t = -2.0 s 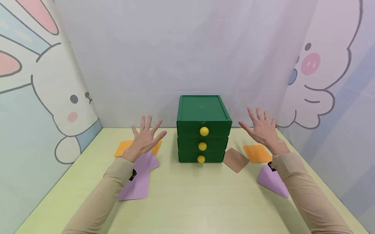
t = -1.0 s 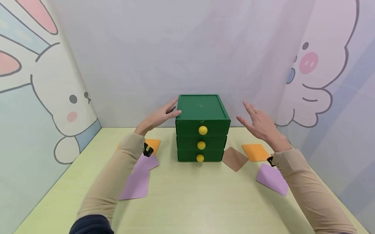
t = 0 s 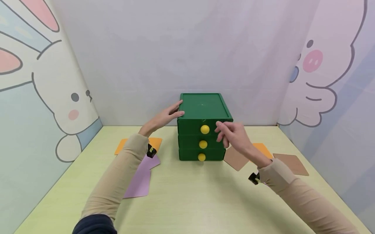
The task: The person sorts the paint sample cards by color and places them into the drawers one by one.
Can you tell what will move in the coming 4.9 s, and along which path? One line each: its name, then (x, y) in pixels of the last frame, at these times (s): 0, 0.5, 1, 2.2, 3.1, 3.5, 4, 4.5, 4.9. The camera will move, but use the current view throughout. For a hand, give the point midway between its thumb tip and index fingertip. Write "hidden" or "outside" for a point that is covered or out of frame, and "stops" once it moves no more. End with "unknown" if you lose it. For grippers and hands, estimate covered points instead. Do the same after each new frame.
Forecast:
green top drawer with yellow knob: (204, 127) (205, 127) (206, 127) (206, 130) (207, 133) (207, 135) (208, 137) (208, 139) (208, 142)
right hand: (217, 129) (202, 133) (202, 133) (203, 137) (204, 141) (204, 142) (205, 145) (206, 147) (206, 150)

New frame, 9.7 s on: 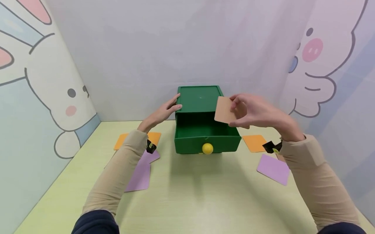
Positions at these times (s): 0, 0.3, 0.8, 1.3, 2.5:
brown paint sample card: (230, 112) (220, 118) (216, 121) (216, 121) (214, 132)
right hand: (233, 118) (222, 122) (215, 122) (213, 122) (282, 141)

